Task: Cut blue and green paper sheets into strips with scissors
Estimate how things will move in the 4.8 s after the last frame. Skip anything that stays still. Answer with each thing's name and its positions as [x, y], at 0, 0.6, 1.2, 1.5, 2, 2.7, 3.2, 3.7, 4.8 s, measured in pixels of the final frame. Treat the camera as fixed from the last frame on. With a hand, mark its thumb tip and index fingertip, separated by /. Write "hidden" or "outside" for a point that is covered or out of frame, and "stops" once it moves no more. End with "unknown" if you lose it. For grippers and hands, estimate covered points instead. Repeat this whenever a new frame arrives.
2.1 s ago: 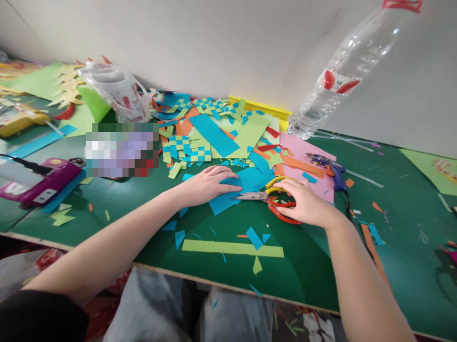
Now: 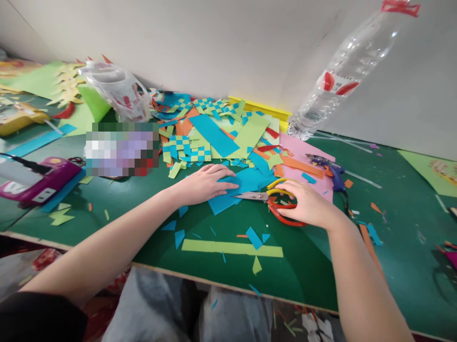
red and yellow scissors: [271, 198] [269, 196] [266, 196] [264, 196] [261, 197] [262, 198] [265, 197] [265, 196] [261, 197]
left hand: [227, 192]/[237, 187] [224, 188]/[240, 189] [222, 186]/[239, 189] [222, 186]/[239, 189] [223, 186]/[240, 189] [230, 185]/[239, 181] [223, 191]/[234, 178] [226, 189]/[238, 185] [222, 186]/[238, 189]
right hand: [278, 207]/[271, 193] [274, 206]/[269, 190] [271, 205]/[268, 190] [268, 206]/[266, 190] [267, 209]/[264, 191] [267, 210]/[264, 191] [271, 207]/[269, 191] [270, 206]/[269, 190] [268, 207]/[263, 190]

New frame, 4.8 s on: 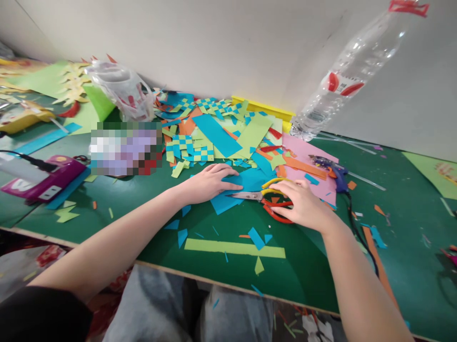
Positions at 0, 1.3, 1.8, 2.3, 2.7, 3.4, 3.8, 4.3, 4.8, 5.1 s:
left hand: [225, 186]/[241, 189] [228, 186]/[243, 189] [233, 182]/[244, 177] [228, 186]/[239, 177] [228, 186]/[240, 179] [226, 185]/[239, 187] stops

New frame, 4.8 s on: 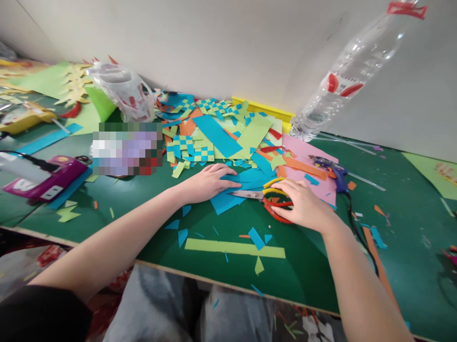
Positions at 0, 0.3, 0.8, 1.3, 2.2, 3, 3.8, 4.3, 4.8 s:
red and yellow scissors: [266, 197] [265, 197] [264, 197] [263, 197] [260, 199] [254, 206] [264, 204] stops
left hand: [226, 186]/[240, 187] [227, 187]/[240, 187] [226, 185]/[240, 188] [227, 185]/[240, 188] [227, 185]/[240, 188] [225, 185]/[240, 187] [227, 183]/[237, 177] stops
right hand: [272, 206]/[269, 191] [271, 207]/[267, 192] [270, 206]/[266, 191] [269, 207]/[266, 192] [265, 207]/[262, 194] [260, 215]/[257, 200] [269, 214]/[270, 200] [271, 211]/[272, 197] [270, 210]/[272, 197]

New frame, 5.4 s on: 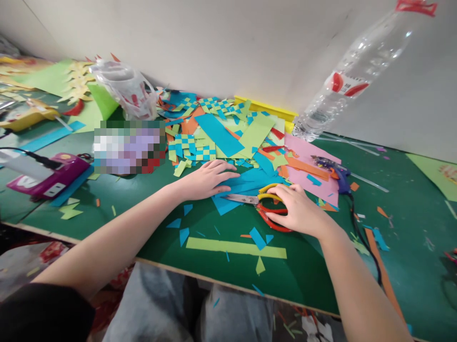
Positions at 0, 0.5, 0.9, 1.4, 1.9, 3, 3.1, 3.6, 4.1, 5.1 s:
red and yellow scissors: [261, 202] [259, 200] [257, 200] [254, 202] [252, 206] [288, 170] [290, 168] [288, 173] [288, 175] [288, 177]
left hand: [230, 188]/[239, 176] [226, 189]/[235, 174] [226, 190]/[234, 175] [225, 190]/[234, 175] [226, 190]/[235, 175] [233, 194]/[237, 181] [232, 194]/[236, 182] [226, 182]/[227, 183] [216, 165]/[215, 169] [211, 159]/[214, 158]
right hand: [265, 211]/[265, 198] [264, 211]/[262, 195] [263, 211]/[258, 194] [260, 212]/[257, 196] [258, 213]/[253, 199] [293, 179]/[300, 167] [295, 178]/[304, 167] [293, 181]/[304, 178] [291, 183]/[300, 179] [292, 183]/[300, 181]

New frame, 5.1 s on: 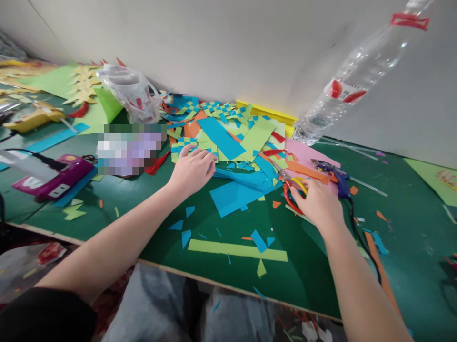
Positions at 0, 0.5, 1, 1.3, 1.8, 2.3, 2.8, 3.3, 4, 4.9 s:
red and yellow scissors: [288, 181] [289, 188] [289, 189] [289, 189] [289, 189] [289, 189] [289, 188] [289, 189] [290, 188] [295, 189]
light green paper rectangle: [256, 139] [256, 139] [256, 139] [256, 139] [256, 139] [256, 139] [256, 139] [256, 145] [255, 149] [254, 156]
left hand: [215, 162]/[217, 161] [228, 177]/[229, 167] [227, 172]/[227, 164] [227, 171]/[227, 163] [227, 172]/[228, 160] [227, 171]/[227, 161] [227, 172]/[224, 160] [231, 180]/[232, 164] [238, 193]/[245, 173] [240, 197]/[247, 184]
right hand: [293, 187]/[301, 185] [297, 186]/[302, 194] [289, 191]/[302, 192] [287, 194]/[303, 193] [288, 195]/[302, 193] [287, 195]/[302, 194] [287, 195]/[302, 194] [288, 195]/[302, 194] [288, 189]/[294, 184] [260, 205]/[260, 183]

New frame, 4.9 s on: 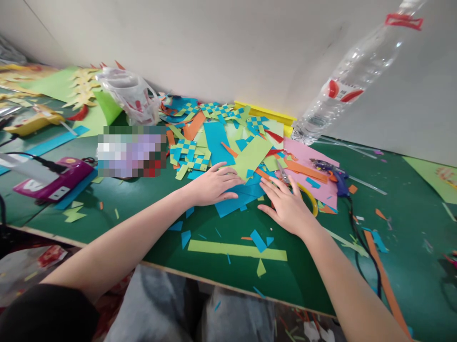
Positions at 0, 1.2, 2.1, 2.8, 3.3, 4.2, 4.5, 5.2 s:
light green paper rectangle: [251, 157] [241, 151] [245, 147] [257, 163] [256, 164] [250, 152] [240, 146] [268, 160]
left hand: [239, 197]/[246, 184] [237, 192]/[238, 179] [238, 187]/[240, 165] [240, 200]/[246, 189] [240, 199]/[246, 187] [236, 185]/[246, 167] [231, 175]/[238, 152] [236, 192]/[254, 179]
right hand: [259, 205]/[258, 183] [261, 202]/[264, 181] [260, 202]/[264, 179] [261, 200]/[262, 180] [261, 199]/[264, 177] [263, 196]/[266, 176] stops

